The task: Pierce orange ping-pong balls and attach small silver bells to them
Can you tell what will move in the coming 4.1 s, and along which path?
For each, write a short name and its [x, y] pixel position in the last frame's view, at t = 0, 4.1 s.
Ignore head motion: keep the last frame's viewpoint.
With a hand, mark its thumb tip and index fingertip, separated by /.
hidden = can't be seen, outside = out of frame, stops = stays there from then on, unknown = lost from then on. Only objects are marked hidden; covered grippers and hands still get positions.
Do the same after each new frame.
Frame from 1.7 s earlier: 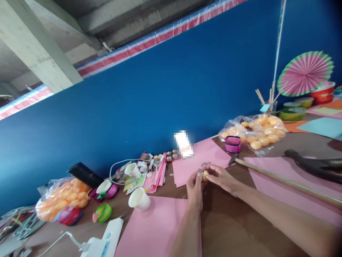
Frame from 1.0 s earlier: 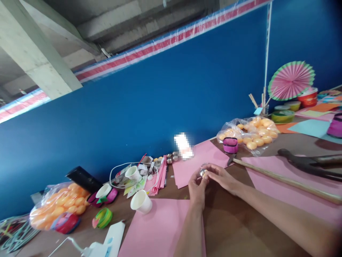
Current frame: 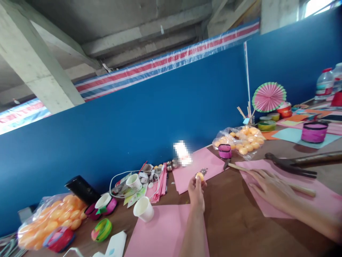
small hammer with light wooden handle: [266, 177] [248, 179]
right hand: [251, 182]/[245, 171] [237, 174]/[235, 177]

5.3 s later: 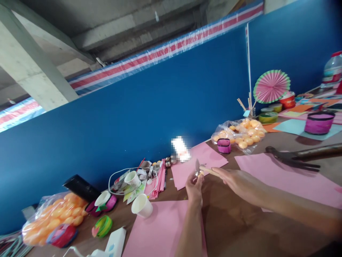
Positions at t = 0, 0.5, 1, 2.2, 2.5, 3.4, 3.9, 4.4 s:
right hand: [225, 179]/[208, 167] [224, 180]/[208, 168] [226, 181]/[209, 170] [230, 180]/[215, 171] stops

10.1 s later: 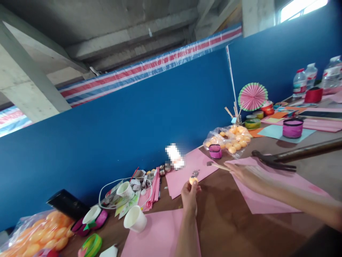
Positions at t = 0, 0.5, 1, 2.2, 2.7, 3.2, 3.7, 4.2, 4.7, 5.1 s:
left hand: [195, 182]/[196, 180] [195, 182]/[196, 179] [194, 181]/[195, 178] [194, 180]/[194, 177] [193, 180]/[192, 177] [188, 180]/[185, 176] [189, 181]/[186, 177] [190, 181]/[186, 176] [191, 181]/[186, 175] [188, 180]/[184, 176]

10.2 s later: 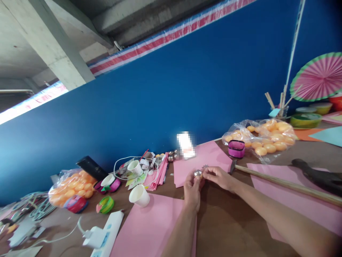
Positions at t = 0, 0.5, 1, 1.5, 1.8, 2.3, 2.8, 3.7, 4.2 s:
right hand: [204, 174]/[203, 178] [204, 175]/[204, 178] [204, 175]/[204, 178] [203, 175]/[206, 175] [203, 176]/[204, 174] [203, 175]/[202, 173] [204, 173]/[201, 171] stops

